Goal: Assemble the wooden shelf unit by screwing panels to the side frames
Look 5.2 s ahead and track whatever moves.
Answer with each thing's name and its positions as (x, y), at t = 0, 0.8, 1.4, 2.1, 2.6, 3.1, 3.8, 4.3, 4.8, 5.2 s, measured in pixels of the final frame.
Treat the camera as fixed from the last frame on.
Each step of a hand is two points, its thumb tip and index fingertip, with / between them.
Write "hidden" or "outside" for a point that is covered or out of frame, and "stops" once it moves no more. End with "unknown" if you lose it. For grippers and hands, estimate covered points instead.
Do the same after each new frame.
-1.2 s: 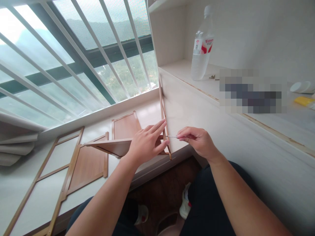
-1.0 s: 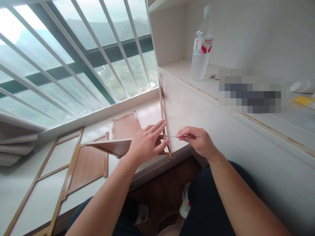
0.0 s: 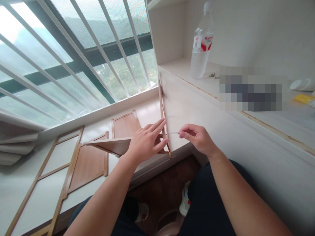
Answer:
right hand: (179, 134)/(180, 136) (178, 136)/(176, 137) (178, 136)/(175, 136) (175, 132)/(177, 138) (178, 134)/(177, 134) (178, 136)/(176, 136) (176, 131)/(178, 140) (180, 134)/(177, 135) (178, 135)/(174, 135) (178, 136)/(173, 135)

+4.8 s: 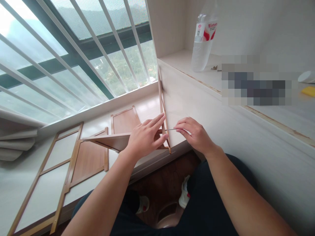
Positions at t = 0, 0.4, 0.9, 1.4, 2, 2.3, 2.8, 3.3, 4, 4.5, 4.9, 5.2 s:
left hand: (167, 134)/(166, 117) (168, 134)/(167, 116) (163, 129)/(167, 117) (166, 131)/(166, 117) stops
right hand: (177, 130)/(174, 130) (178, 131)/(172, 130) (176, 132)/(172, 131) (178, 126)/(179, 130) (177, 131)/(178, 133) (178, 131)/(177, 133) (175, 130)/(176, 133) (179, 124)/(181, 130) (178, 132)/(177, 133) (178, 132)/(176, 134) stops

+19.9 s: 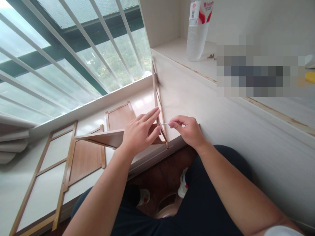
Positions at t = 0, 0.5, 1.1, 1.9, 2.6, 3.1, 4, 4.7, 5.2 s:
right hand: (168, 124)/(169, 127) (170, 121)/(173, 132) (170, 126)/(171, 128) (170, 124)/(168, 126) (170, 124)/(168, 126) (169, 125)/(168, 126) (172, 123)/(165, 119) (171, 124)/(165, 118) (170, 124)/(166, 123)

